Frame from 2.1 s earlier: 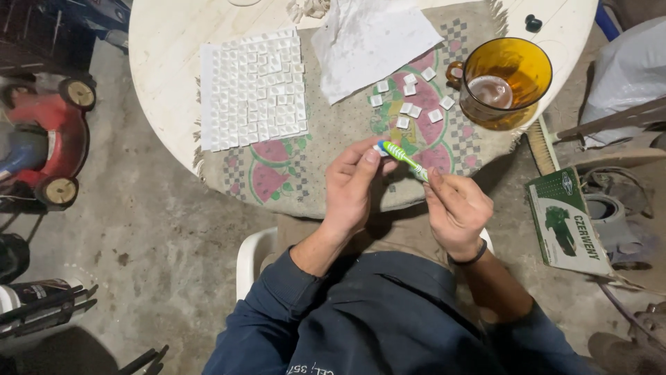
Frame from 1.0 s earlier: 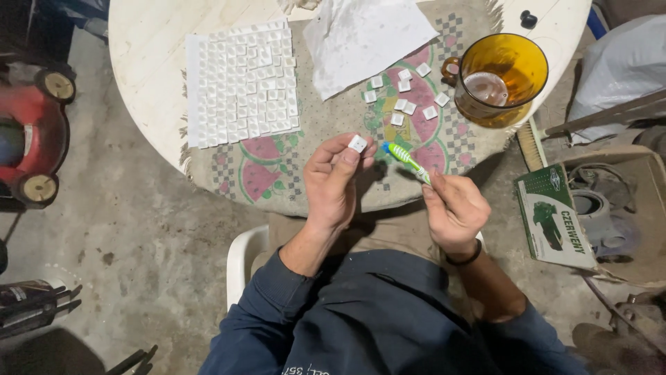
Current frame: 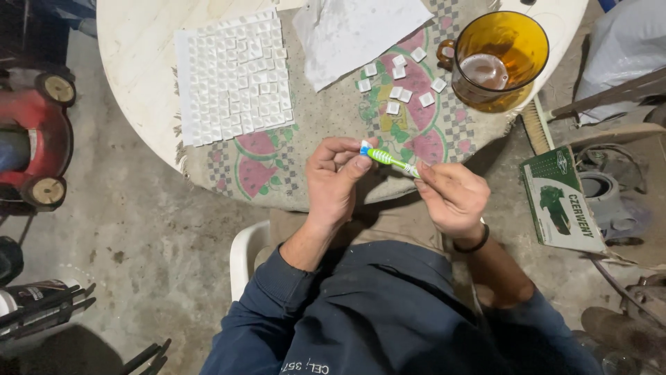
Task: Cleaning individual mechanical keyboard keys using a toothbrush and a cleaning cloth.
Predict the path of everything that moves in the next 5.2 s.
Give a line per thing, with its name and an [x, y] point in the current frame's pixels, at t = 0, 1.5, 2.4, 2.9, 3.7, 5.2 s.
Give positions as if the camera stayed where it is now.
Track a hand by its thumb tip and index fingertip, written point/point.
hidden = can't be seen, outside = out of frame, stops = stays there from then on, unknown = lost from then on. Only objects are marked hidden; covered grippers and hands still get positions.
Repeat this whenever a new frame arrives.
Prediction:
green and white toothbrush: [412, 171] [384, 192] [402, 187] [406, 183] [404, 186] [414, 189]
white keycap: [365, 148] [339, 174] [347, 183] [348, 178] [338, 189] [347, 190]
left hand: [363, 158]/[356, 144] [345, 186]/[340, 169] [343, 186]/[347, 168] [344, 187]/[350, 171] [337, 196]/[338, 165] [348, 199]/[332, 144]
right hand: [417, 178]/[421, 165] [394, 201]/[390, 191] [423, 200]/[410, 181] [426, 197]/[410, 181] [429, 194]/[410, 183] [437, 196]/[420, 184]

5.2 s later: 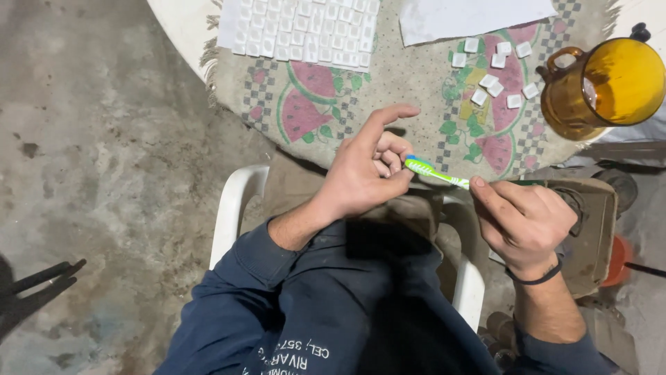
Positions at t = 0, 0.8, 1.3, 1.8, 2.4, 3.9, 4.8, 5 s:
green and white toothbrush: [463, 183] [479, 148] [544, 151] stops
white keycap: [408, 164] [404, 152] [393, 136] [385, 113] [430, 160] hidden hidden hidden
white paper towel: [470, 15] [470, 15] [490, 2] outside [505, 188] [426, 234] [433, 237] [436, 241]
left hand: [404, 173]/[412, 109] [403, 163]/[402, 102] [391, 150]/[397, 112] [383, 124]/[388, 103] [428, 175]/[456, 139] [420, 218]/[423, 202] [417, 229]/[429, 205] [430, 221]/[439, 206]
right hand: [482, 196]/[479, 181] [493, 160]/[496, 151] unknown

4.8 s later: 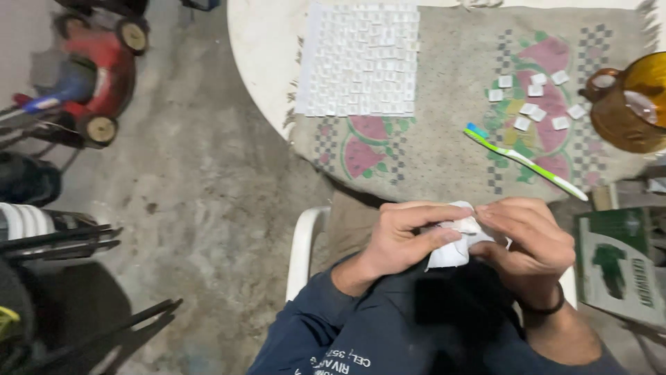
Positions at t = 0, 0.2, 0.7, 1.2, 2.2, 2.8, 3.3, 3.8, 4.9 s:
white paper towel: [460, 235] [461, 239] [451, 211] [450, 191] [462, 197] [461, 193] [467, 190] [467, 201] [462, 197]
left hand: [454, 238]/[462, 214] [464, 228]/[471, 213] [423, 197]/[422, 178] [439, 210]/[436, 154] [454, 168]/[455, 133] [446, 157]/[455, 135] [410, 163]/[428, 153] [414, 203]/[421, 167] [399, 248]/[406, 233]
right hand: [466, 240]/[481, 219] [469, 224]/[484, 211] [444, 236]/[475, 222] [457, 197]/[453, 179] [481, 177]/[481, 149] [481, 181]/[465, 164] [497, 173]/[479, 155] [458, 168]/[454, 157] [460, 144]/[447, 125]

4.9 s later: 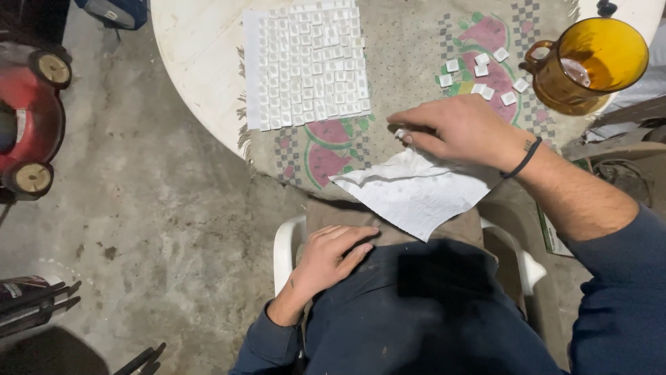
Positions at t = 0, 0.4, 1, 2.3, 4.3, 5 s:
green and white toothbrush: [439, 123] [439, 123] [439, 123] [439, 123] [439, 123] [495, 144]
white keycap: [401, 133] [394, 120] [386, 104] [286, 26] hidden hidden
white paper towel: [418, 192] [418, 192] [418, 192] [418, 192] hidden [458, 49]
right hand: [409, 138]/[394, 122] [404, 137]/[402, 129] [394, 113]/[390, 92] [292, 19]/[294, 13] unknown

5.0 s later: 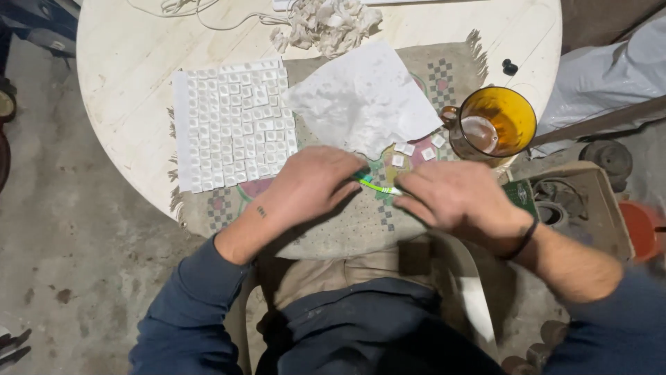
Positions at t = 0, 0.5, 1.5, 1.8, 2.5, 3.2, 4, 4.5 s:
green and white toothbrush: [398, 192] [421, 211] [545, 134] [526, 127] [539, 111] [437, 174] [437, 195] [429, 210]
white keycap: [363, 144] [363, 144] hidden hidden [394, 159] [414, 154] [424, 185] [412, 187]
left hand: [357, 185]/[359, 166] [351, 117]/[360, 90] [376, 145]/[378, 131] [368, 139]/[373, 135] [388, 156]/[396, 151] [409, 155]/[419, 133] [414, 186]/[429, 160] [412, 194]/[412, 169]
right hand: [398, 203]/[406, 184] [417, 217]/[420, 208] [567, 149]/[564, 131] [547, 131]/[547, 124] [552, 129]/[549, 114] [450, 203]/[454, 182] [447, 218]/[454, 202] [439, 227]/[444, 211]

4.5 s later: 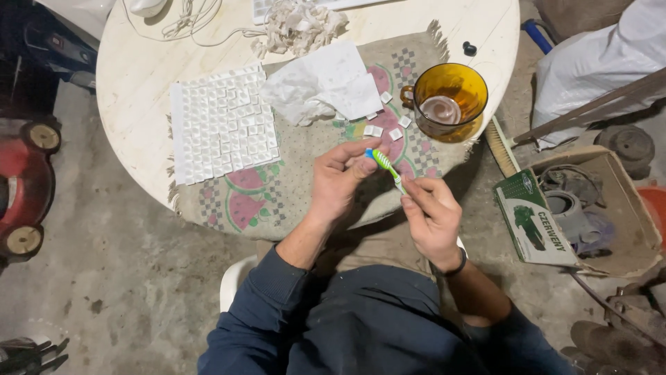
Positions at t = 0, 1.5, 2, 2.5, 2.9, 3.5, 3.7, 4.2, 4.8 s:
green and white toothbrush: [400, 184] [387, 188] [392, 186] [385, 188] [387, 189] [387, 189] [388, 190] [388, 192] [381, 199]
white keycap: [369, 155] [350, 163] [360, 168] [349, 158] [352, 160] [355, 166] [350, 167] [352, 170] [340, 183]
left hand: [373, 163]/[374, 143] [345, 169]/[351, 152] [353, 174]/[360, 162] [342, 162]/[350, 161] [341, 163]/[351, 162] [352, 171]/[348, 170] [351, 173]/[351, 168] [356, 179]/[356, 164] [341, 190]/[345, 175]
right hand: [405, 195]/[405, 178] [392, 201]/[390, 184] [395, 200]/[394, 184] [392, 201]/[390, 184] [391, 202]/[388, 185] [395, 202]/[393, 183] [400, 202]/[395, 185] [396, 202]/[393, 186] [398, 207]/[390, 192]

